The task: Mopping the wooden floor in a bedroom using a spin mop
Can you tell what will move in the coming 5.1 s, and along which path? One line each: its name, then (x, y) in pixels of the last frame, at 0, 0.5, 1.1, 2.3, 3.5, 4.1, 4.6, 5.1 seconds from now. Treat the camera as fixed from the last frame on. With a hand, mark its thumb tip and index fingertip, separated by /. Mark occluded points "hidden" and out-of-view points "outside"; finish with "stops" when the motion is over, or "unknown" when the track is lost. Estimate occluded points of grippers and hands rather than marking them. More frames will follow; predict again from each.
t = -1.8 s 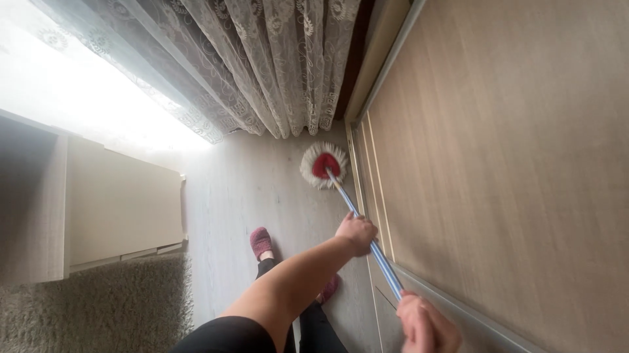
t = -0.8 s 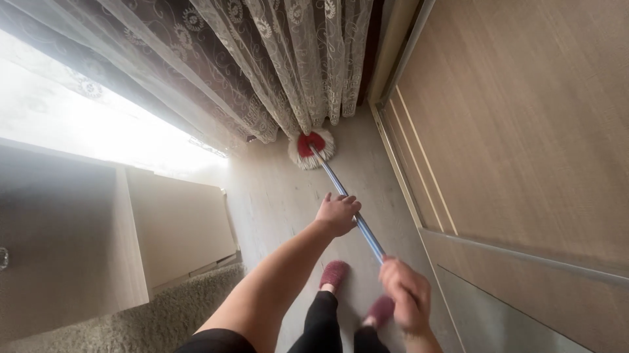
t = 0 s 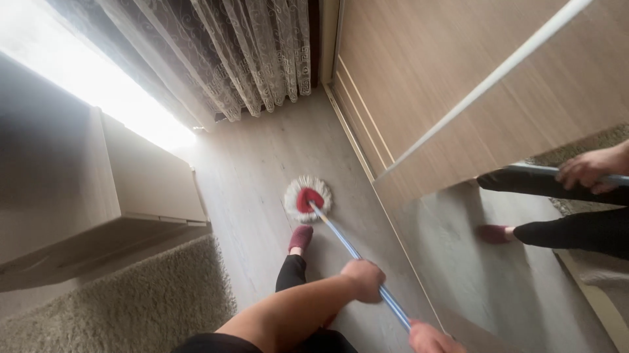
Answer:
spin mop with red and white head and blue handle: (312, 203) (297, 235) (202, 167) outside outside outside outside outside
left hand: (380, 295)/(373, 292) (384, 319)/(375, 316) (273, 220)/(269, 199) outside outside outside outside outside
right hand: (412, 319)/(420, 328) outside/(416, 347) (261, 222)/(268, 238) outside outside outside outside outside

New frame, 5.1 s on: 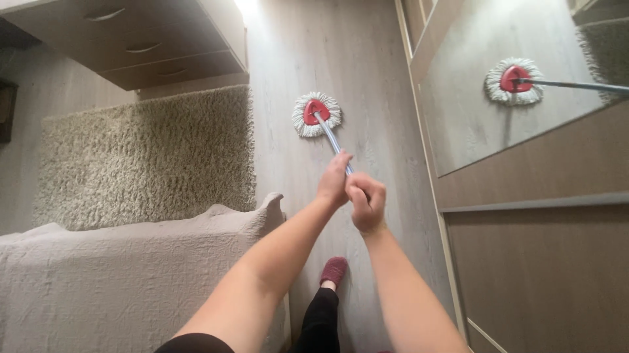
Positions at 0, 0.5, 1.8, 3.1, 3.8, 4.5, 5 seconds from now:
spin mop with red and white head and blue handle: (317, 116) (404, 298) (461, 172) outside (433, 339) outside outside
left hand: (349, 179)/(351, 157) outside (441, 251)/(450, 243) outside outside outside outside
right hand: (350, 186)/(349, 200) outside (496, 321)/(485, 331) outside outside outside outside

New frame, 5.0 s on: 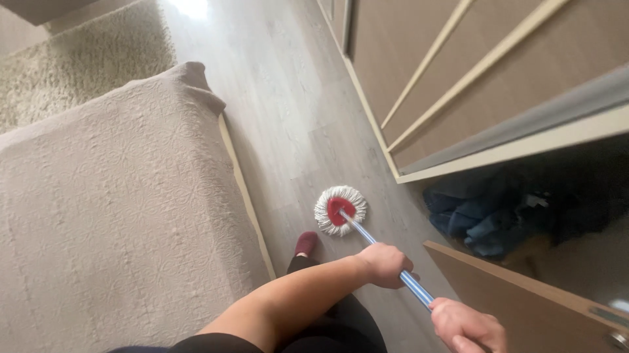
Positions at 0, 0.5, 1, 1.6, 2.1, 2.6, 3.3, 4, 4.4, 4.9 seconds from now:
spin mop with red and white head and blue handle: (342, 213) (250, 120) (226, 101) (314, 285) outside (352, 269) outside outside outside outside
left hand: (417, 279)/(400, 278) (316, 193)/(322, 192) (282, 170)/(283, 162) (378, 311)/(369, 312) outside (370, 319)/(372, 317) outside outside outside outside
right hand: (451, 332)/(452, 348) (310, 211)/(317, 220) (263, 182)/(268, 196) outside outside outside outside outside outside outside

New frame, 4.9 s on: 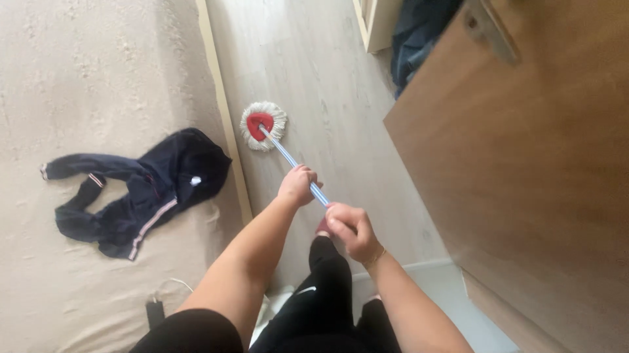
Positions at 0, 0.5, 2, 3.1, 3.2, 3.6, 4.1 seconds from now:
spin mop with red and white head and blue handle: (262, 128) (435, 292) (288, 322) outside outside outside outside
left hand: (319, 186)/(316, 186) outside (368, 333)/(360, 334) outside outside outside outside
right hand: (331, 219)/(333, 235) outside outside outside outside outside outside

